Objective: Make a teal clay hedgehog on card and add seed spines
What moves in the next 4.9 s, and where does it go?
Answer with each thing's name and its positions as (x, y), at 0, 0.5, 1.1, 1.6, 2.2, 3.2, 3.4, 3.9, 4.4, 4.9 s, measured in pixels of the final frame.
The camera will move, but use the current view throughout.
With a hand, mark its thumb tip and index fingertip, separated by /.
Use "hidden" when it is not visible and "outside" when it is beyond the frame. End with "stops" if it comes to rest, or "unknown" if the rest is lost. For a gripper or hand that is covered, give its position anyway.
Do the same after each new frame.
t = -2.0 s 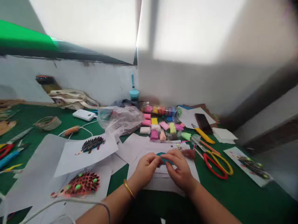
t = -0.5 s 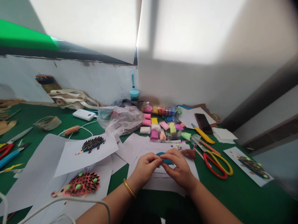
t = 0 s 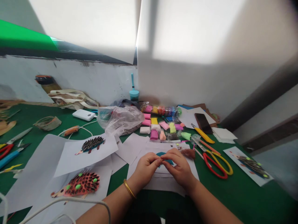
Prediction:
left hand: (163, 160)/(163, 164) (162, 159)/(161, 162) (160, 159)/(163, 155) (158, 157)/(158, 159) (158, 154)/(164, 160) (159, 157)/(161, 152) (161, 160)/(162, 160) (161, 158)/(162, 158) (160, 156)/(162, 158) (160, 157)/(160, 161)
right hand: (163, 162)/(161, 158) (165, 160)/(163, 159) (165, 160)/(164, 161) (165, 160)/(159, 156) (164, 159)/(162, 159) (165, 158)/(165, 162) (164, 159)/(163, 162) (160, 162)/(161, 163) (162, 160)/(163, 165) (160, 163)/(160, 164)

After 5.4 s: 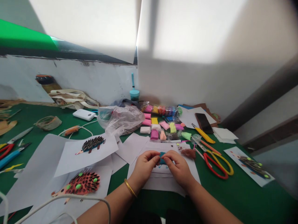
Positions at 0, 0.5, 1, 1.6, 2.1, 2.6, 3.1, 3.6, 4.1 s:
small brown clay piece: (161, 157) (162, 159) (162, 156) (161, 162) (161, 167) (162, 171) stops
left hand: (161, 156)/(160, 155) (158, 152)/(159, 153) (162, 156)/(160, 160) (156, 160)/(158, 158) (163, 169)/(161, 173) (164, 170)/(162, 177) (166, 172)/(163, 176) (167, 173)/(163, 178) (166, 171)/(164, 179)
right hand: (165, 158)/(162, 162) (165, 157)/(164, 161) (167, 155)/(163, 156) (166, 164)/(165, 166) (163, 169)/(163, 170) (162, 175)/(162, 176) (162, 175)/(162, 174) (164, 176)/(162, 172) (164, 177)/(163, 174)

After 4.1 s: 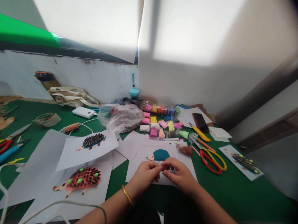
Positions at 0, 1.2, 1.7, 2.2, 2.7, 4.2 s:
left hand: (165, 166)/(162, 174) (156, 175)/(156, 175) (156, 177)/(160, 168) (156, 176)/(158, 171) (158, 177)/(161, 167) (157, 177)/(161, 167)
right hand: (163, 171)/(162, 169) (162, 161)/(158, 158) (164, 168)/(160, 169) (165, 167)/(161, 167) (166, 167)/(159, 162) (170, 167)/(161, 161)

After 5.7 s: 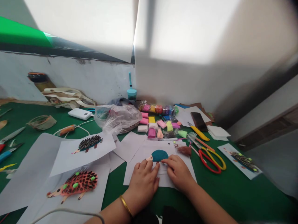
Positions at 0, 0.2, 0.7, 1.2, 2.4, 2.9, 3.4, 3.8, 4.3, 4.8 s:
brown clay in plastic wrapper: (184, 151) (184, 151) (184, 151) (184, 151) (184, 151) (184, 151) (184, 151) (182, 148) (184, 150) (171, 164)
left hand: (158, 177)/(161, 164) (158, 177)/(162, 164) (157, 177)/(162, 167) (156, 178)/(161, 167) (157, 178)/(160, 165) (157, 178)/(160, 167) (156, 178)/(160, 165) (155, 177)/(158, 170) (155, 177)/(156, 174) (164, 163)/(166, 158)
right hand: (169, 167)/(161, 163) (169, 167)/(160, 164) (167, 168)/(157, 163) (169, 169)/(159, 164) (168, 171)/(158, 164) (167, 171)/(157, 163) (171, 163)/(164, 157) (178, 148)/(177, 141) (182, 151)/(180, 144) (170, 167)/(166, 155)

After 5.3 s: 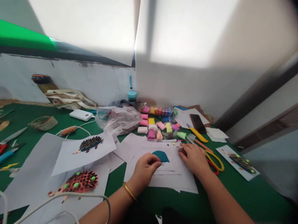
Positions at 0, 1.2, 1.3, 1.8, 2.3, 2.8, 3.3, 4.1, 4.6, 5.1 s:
left hand: (161, 162)/(160, 163) (163, 164)/(162, 165) (161, 162)/(164, 164) (160, 160)/(160, 170) (162, 163)/(161, 167) (161, 161)/(163, 165) (158, 159)/(159, 158) (161, 163)/(160, 164) stops
right hand: (181, 152)/(181, 145) (164, 168)/(161, 159) (165, 167)/(162, 159) (164, 168)/(161, 160) (163, 167)/(161, 160) (162, 169)/(161, 159) (165, 165)/(162, 164) stops

